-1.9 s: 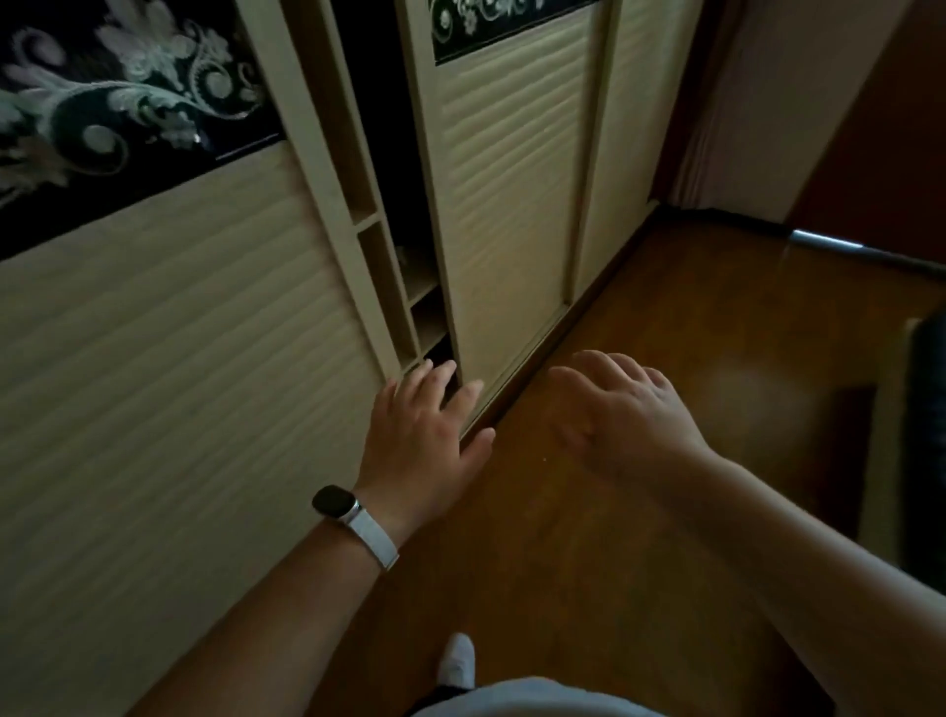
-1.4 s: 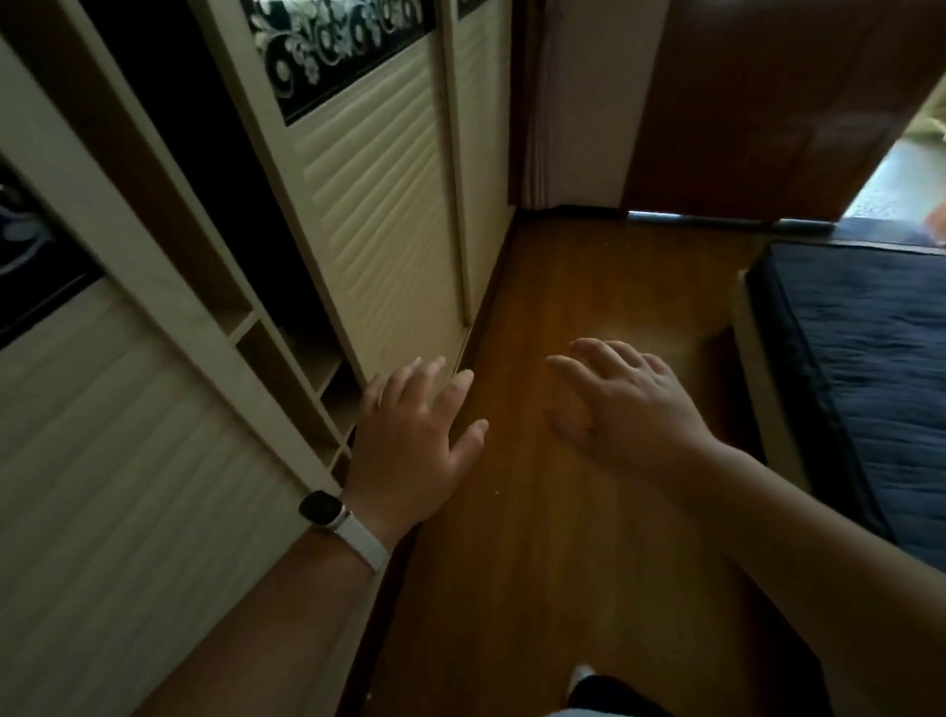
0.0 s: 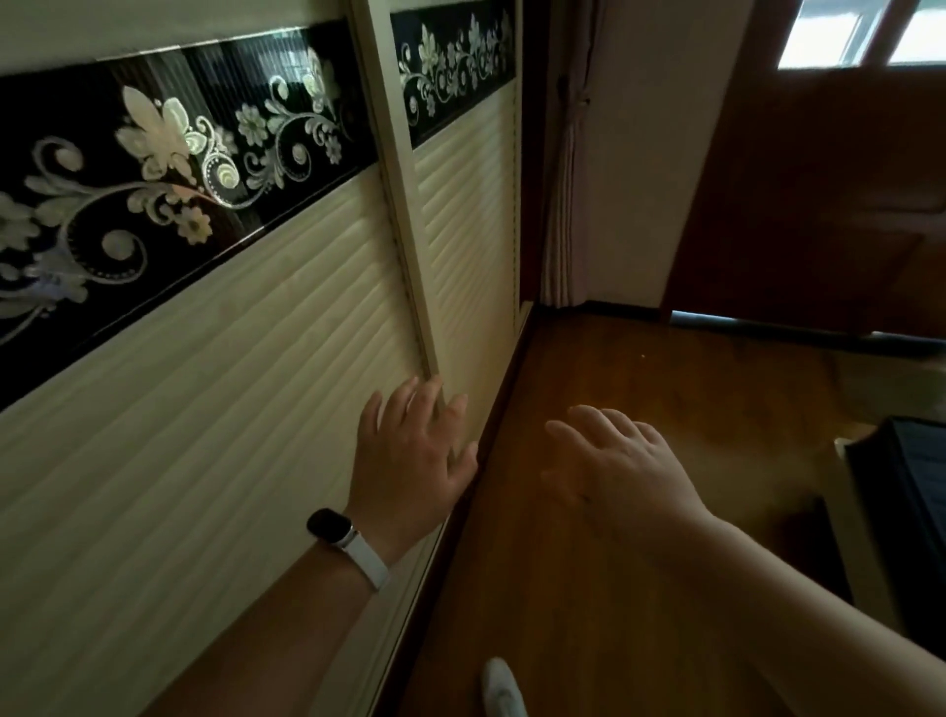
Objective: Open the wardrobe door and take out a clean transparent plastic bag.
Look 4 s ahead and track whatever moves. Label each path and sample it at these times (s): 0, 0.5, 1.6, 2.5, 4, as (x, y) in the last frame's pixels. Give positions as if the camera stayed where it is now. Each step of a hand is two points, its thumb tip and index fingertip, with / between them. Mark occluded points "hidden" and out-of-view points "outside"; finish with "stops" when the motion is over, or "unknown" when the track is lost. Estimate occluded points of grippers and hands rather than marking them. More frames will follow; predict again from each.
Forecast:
cream sliding wardrobe door with floral band: (207, 340) (207, 340) (56, 151) (136, 190) (298, 143)
cream sliding wardrobe door with floral band: (466, 185) (466, 185) outside outside outside
left hand: (469, 447)/(455, 404) (421, 270)/(411, 233) (344, 60)/(327, 21) (326, 65)/(309, 19) (437, 37)/outside
right hand: (545, 474)/(549, 434) (462, 273)/(468, 243) (377, 65)/(372, 7) (375, 73)/(379, 14) (421, 128)/(433, 85)

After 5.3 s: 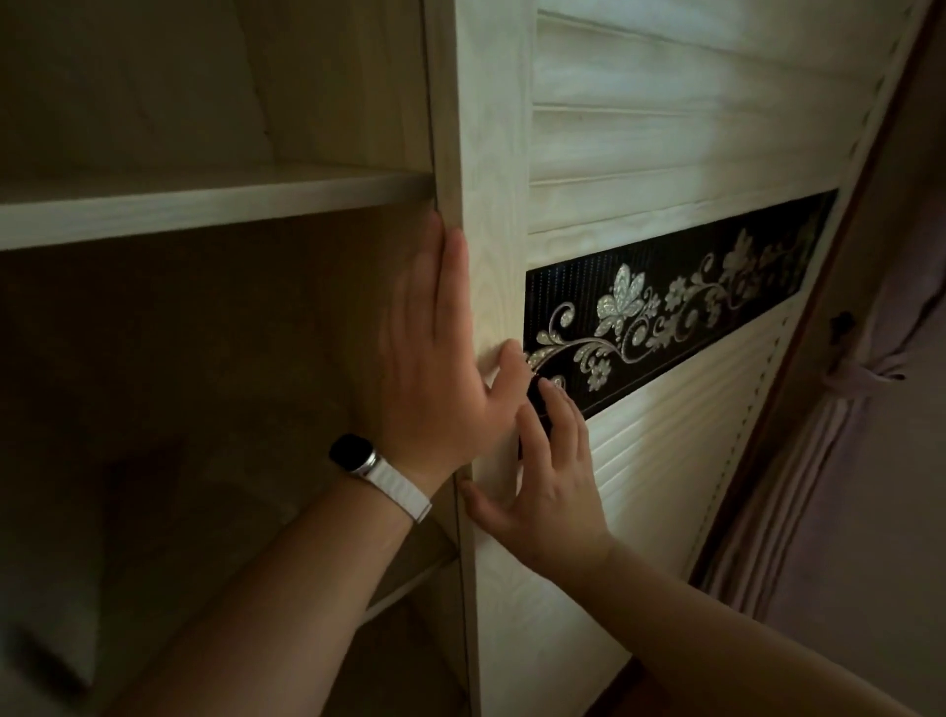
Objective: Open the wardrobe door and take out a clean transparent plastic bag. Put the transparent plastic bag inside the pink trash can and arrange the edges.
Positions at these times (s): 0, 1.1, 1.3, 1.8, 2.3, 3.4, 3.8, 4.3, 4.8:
cream sliding wardrobe door with floral band: (636, 340) (578, 501) stops
transparent plastic bag: hidden (85, 567) (85, 567) (114, 507) outside hidden hidden outside outside
left hand: (512, 334)/(454, 231) (55, 636)/(62, 539) outside (22, 610)/outside (9, 608)/outside outside outside outside outside
right hand: (461, 473)/(515, 389) (289, 549)/(302, 491) (277, 537)/(285, 473) (287, 523)/(296, 502) (268, 551)/(282, 563) outside outside outside outside

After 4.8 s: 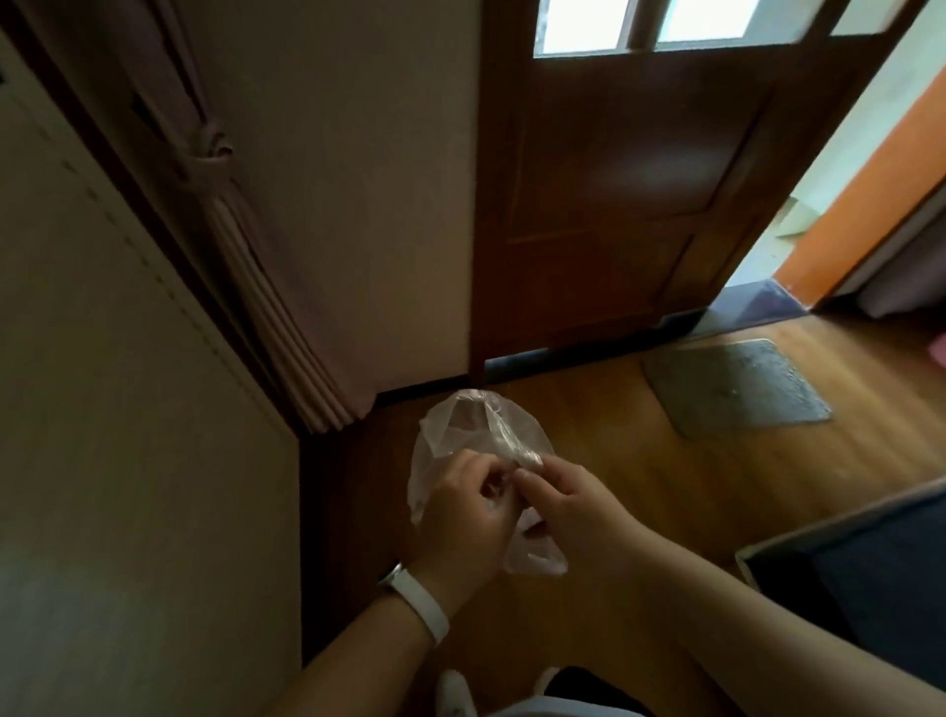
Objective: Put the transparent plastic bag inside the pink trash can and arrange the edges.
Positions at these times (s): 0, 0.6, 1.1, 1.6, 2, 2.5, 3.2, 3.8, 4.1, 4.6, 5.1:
transparent plastic bag: (480, 458) (664, 376) (790, 294) (805, 269) (821, 230) (891, 230) outside outside outside outside outside
left hand: (525, 474)/(517, 478) (608, 356)/(612, 361) (731, 282)/(740, 280) (771, 240)/(775, 238) (802, 210)/(798, 212) (876, 207)/(870, 209) outside outside outside outside outside
right hand: (511, 475)/(496, 484) (687, 376)/(685, 380) (816, 312)/(814, 317) (856, 285)/(854, 287) (864, 254)/(861, 258) (935, 257)/(934, 259) outside outside outside outside outside

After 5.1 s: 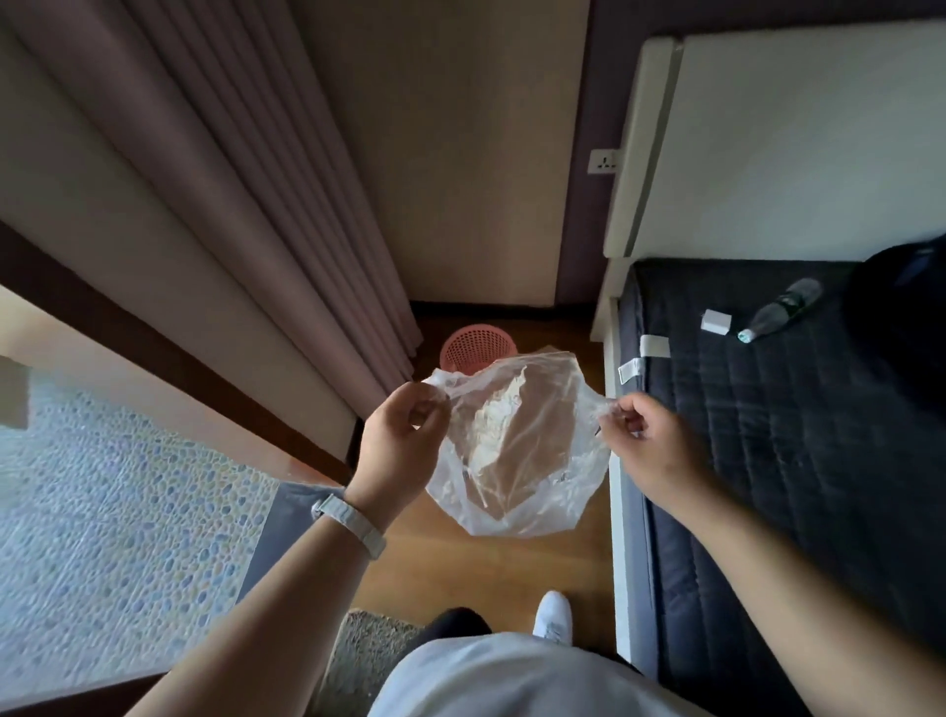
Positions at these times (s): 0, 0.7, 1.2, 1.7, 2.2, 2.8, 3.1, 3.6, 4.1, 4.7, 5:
transparent plastic bag: (517, 444) (487, 284) (461, 241) (473, 270) (470, 306) (477, 346) (482, 348) (480, 360) stops
left hand: (445, 400)/(448, 404) (435, 273)/(435, 276) (421, 243)/(423, 247) (437, 275)/(439, 269) (451, 318)/(453, 319) (444, 356)/(440, 355) (459, 354)/(457, 341) (463, 369)/(459, 355) (450, 372)/(446, 349) (471, 382)/(466, 376) (462, 376)/(462, 375)
right hand: (603, 420)/(609, 431) (542, 278)/(548, 282) (508, 239)/(513, 239) (497, 253)/(499, 251) (491, 298)/(495, 295) (508, 330)/(512, 326) (505, 335)/(489, 317) (489, 350)/(478, 353) (507, 353)/(500, 346) (500, 361)/(502, 365) (503, 349)/(509, 347)

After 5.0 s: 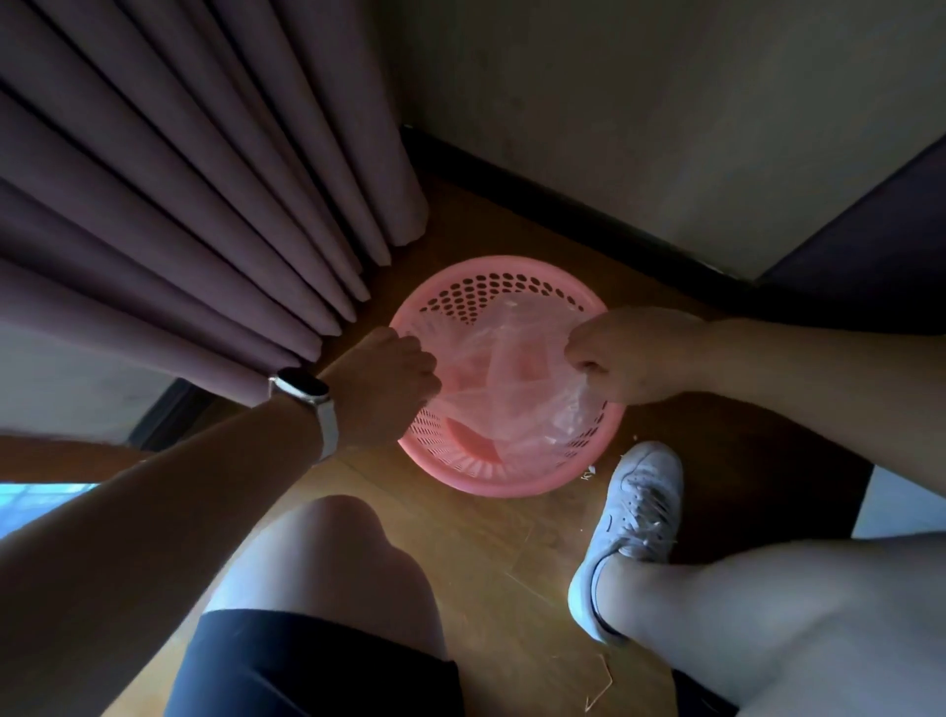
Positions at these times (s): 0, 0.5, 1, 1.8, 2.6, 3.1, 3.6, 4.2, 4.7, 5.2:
transparent plastic bag: (506, 381) (494, 390) (471, 281) (469, 291) (473, 279) (508, 337) (510, 382) (513, 363) stops
pink perforated trash can: (506, 375) (496, 368) (476, 266) (479, 271) (477, 268) (512, 328) (516, 377) (520, 360) (515, 352) (511, 354)
left hand: (426, 402)/(431, 394) (413, 468)/(425, 435) (438, 358)/(441, 331) (397, 386)/(427, 370) (402, 327)/(388, 333) (408, 355)/(395, 383) (386, 332)/(384, 350) (380, 323)/(389, 321) (418, 359)/(416, 306) (432, 312)/(418, 260)
right hand: (585, 378)/(607, 381) (588, 446)/(593, 431) (572, 320)/(563, 305) (564, 354)/(554, 341) (559, 300)/(571, 255) (593, 310)/(601, 268) (597, 330)/(598, 288) (603, 326)/(599, 263) (589, 330)/(563, 270) (562, 275)/(545, 224)

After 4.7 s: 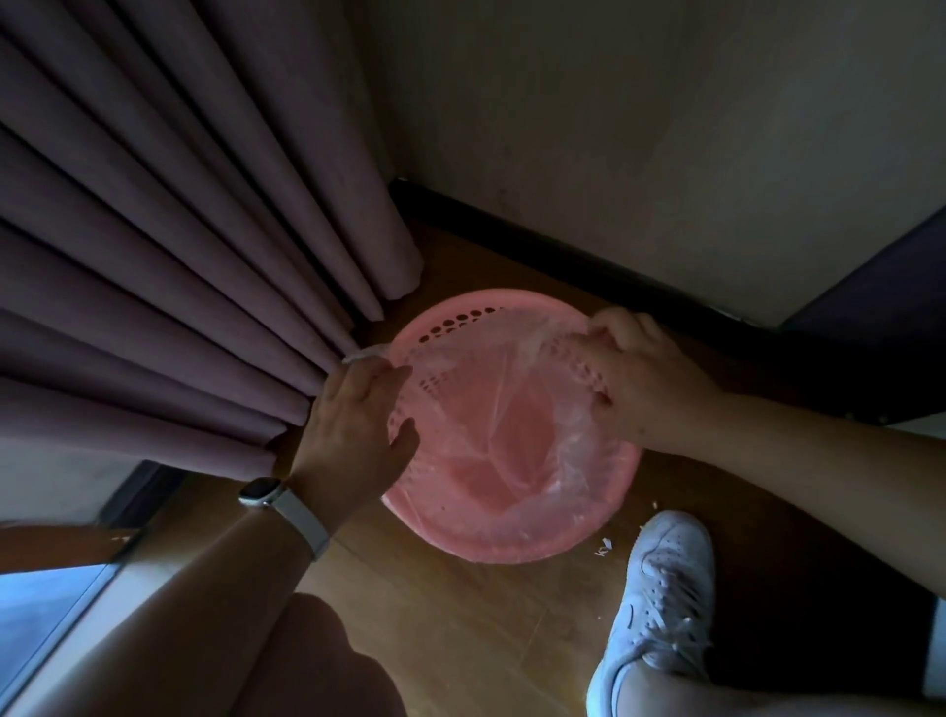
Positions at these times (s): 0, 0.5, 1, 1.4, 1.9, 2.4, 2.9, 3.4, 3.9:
transparent plastic bag: (506, 432) (506, 432) (505, 420) (507, 435) (510, 440) (511, 426) (521, 435) (515, 367) (504, 390)
pink perforated trash can: (510, 426) (506, 428) (505, 420) (507, 434) (510, 440) (511, 425) (523, 432) (515, 359) (504, 385)
left hand: (401, 434)/(400, 375) (418, 381)/(402, 324) (426, 359)/(423, 311) (423, 339)/(411, 329) (464, 320)/(456, 304) (449, 312)/(430, 315) (408, 408)/(388, 371) (402, 317)/(400, 335) (393, 360)/(381, 371)
right hand: (594, 399)/(562, 332) (561, 338)/(539, 283) (533, 331)/(480, 280) (539, 326)/(545, 325) (525, 316)/(535, 309) (552, 322)/(568, 308) (602, 362)/(615, 351) (602, 303)/(609, 308) (596, 345)/(614, 343)

